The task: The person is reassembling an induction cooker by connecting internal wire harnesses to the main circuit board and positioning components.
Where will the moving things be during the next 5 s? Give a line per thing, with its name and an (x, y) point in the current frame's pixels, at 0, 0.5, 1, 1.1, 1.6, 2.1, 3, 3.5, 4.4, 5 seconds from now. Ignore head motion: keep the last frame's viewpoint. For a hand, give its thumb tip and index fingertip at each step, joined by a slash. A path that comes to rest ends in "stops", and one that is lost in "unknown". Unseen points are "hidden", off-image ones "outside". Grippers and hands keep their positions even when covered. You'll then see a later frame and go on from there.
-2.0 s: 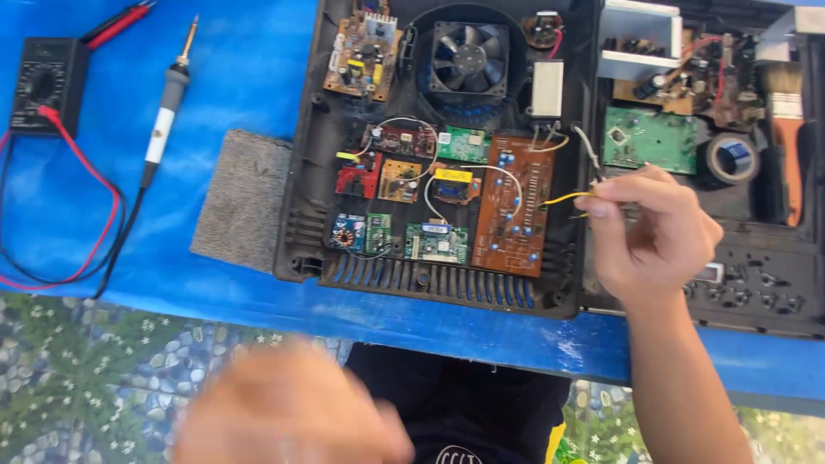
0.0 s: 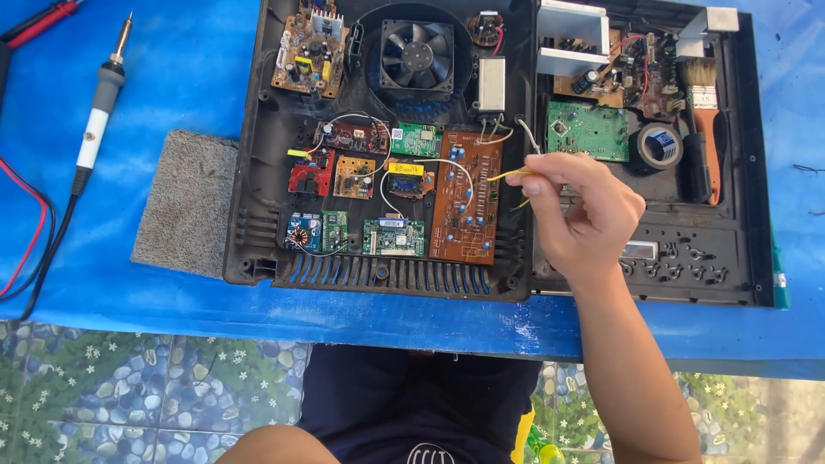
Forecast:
short yellow wire: (521, 171) (526, 166) (501, 169) (480, 165) (409, 107) (446, 102) (431, 121) (433, 119) hidden hidden
right hand: (530, 171)/(529, 159) (540, 163)/(546, 157) (506, 165)/(513, 163) (488, 158)/(493, 157) (415, 110)/(416, 102) (462, 102)/(467, 110) (441, 123)/(454, 132) (444, 119)/(455, 128) (439, 135)/(438, 137) (438, 130)/(435, 130)

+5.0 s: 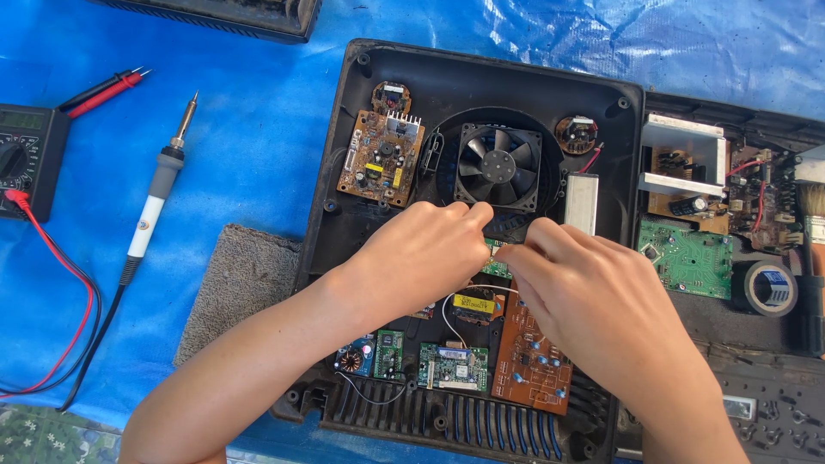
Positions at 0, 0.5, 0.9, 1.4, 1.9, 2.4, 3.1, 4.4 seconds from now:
right hand: (522, 273)/(518, 272) (543, 261)/(518, 261) (508, 259)/(518, 268) (517, 257)/(514, 269) (505, 262)/(514, 269) stops

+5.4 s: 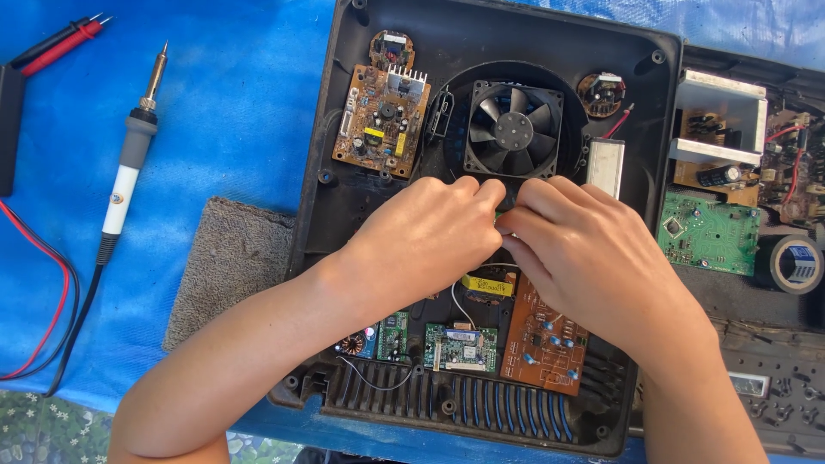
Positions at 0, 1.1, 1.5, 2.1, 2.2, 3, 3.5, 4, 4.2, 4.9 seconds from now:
small green circuit board with QR sticker: (499, 219) (499, 220) (499, 220) (509, 234) (509, 234) (515, 235) (516, 236) (509, 227) (512, 230) (512, 235)
right hand: (509, 238)/(514, 240) (540, 227)/(524, 235) (515, 232)/(528, 237) (513, 242)/(521, 236) (511, 237)/(521, 236) (512, 241)/(522, 240) (508, 238)/(518, 238) (514, 245)/(515, 234) (550, 246)/(537, 241) (551, 255)/(524, 256)

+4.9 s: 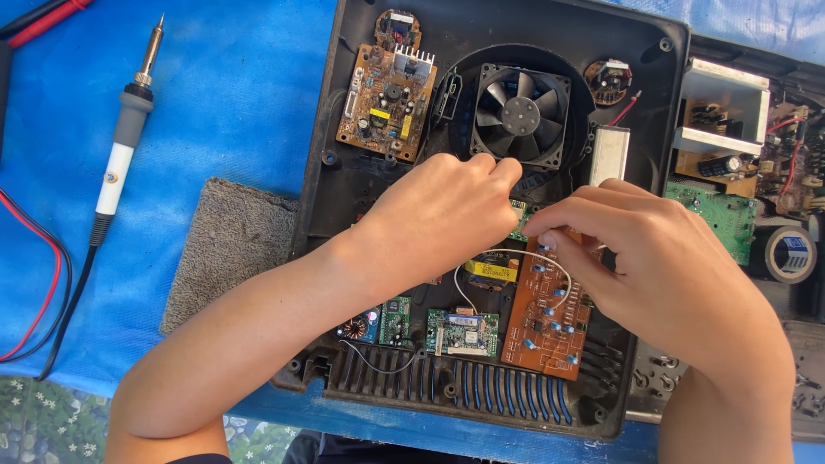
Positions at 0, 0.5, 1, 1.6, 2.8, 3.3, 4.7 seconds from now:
short yellow wire: (531, 236) (536, 239) (532, 236) hidden hidden (530, 254) (528, 224)
small green circuit board with QR sticker: (516, 220) (512, 222) (507, 221) (514, 221) (516, 218) (525, 212) (518, 200)
left hand: (458, 205)/(466, 223) (451, 205)/(468, 211) (449, 213)/(457, 222) (464, 199)/(460, 222) (472, 225)/(474, 214) (477, 273)/(456, 254) (471, 269)/(460, 303)
right hand: (556, 239)/(529, 240) (563, 238)/(536, 242) (551, 235)/(526, 235) (547, 238)/(526, 232) (535, 237)/(514, 242) (533, 243)/(525, 236) (542, 255)/(565, 268)

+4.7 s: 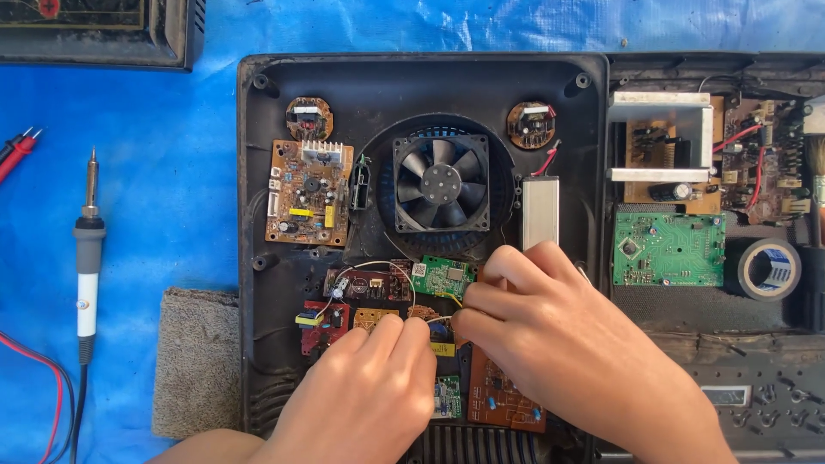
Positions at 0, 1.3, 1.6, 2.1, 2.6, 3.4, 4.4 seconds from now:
short yellow wire: (455, 302) (449, 332) (449, 331) hidden hidden (440, 328) (451, 331)
small green circuit board with QR sticker: (443, 277) (430, 297) (432, 298) (433, 308) (434, 302) (434, 299) (434, 307)
left hand: (408, 352)/(402, 386) (386, 346)/(390, 378) (383, 347)/(390, 369) (381, 343)/(391, 366) (383, 344)/(392, 366) (382, 342)/(394, 360) (387, 343)/(397, 355)
right hand: (472, 334)/(495, 347) (468, 328)/(474, 342) (469, 329)/(471, 341) (477, 321)/(495, 355) (489, 326)/(492, 353) (475, 333)/(481, 350) (465, 345)/(463, 337)

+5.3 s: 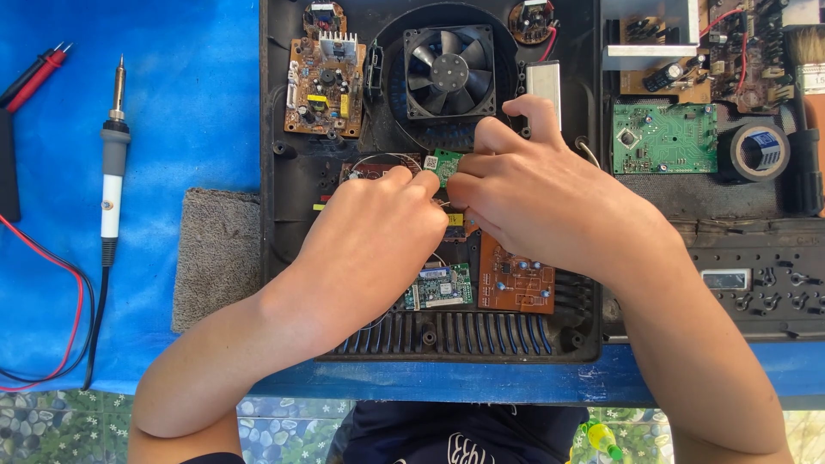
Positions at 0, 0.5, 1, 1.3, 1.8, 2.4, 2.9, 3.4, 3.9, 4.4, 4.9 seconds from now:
left hand: (401, 218)/(411, 234) (403, 217)/(409, 235) (406, 220)/(412, 237) (421, 222)/(409, 218) (342, 185)/(367, 186) (357, 206)/(389, 196) (374, 208)/(397, 205) (415, 217)/(424, 226) (440, 224)/(429, 226) (434, 223)/(423, 225) (424, 216)/(424, 226)
right hand: (476, 198)/(500, 220) (476, 204)/(482, 195) (474, 190)/(475, 180) (471, 156)/(478, 154) (442, 173)/(457, 156) (448, 177)/(455, 155) (457, 157)/(461, 142) (533, 166)/(524, 158) (538, 183)/(529, 171) (477, 153)/(482, 144) (474, 153)/(481, 145)

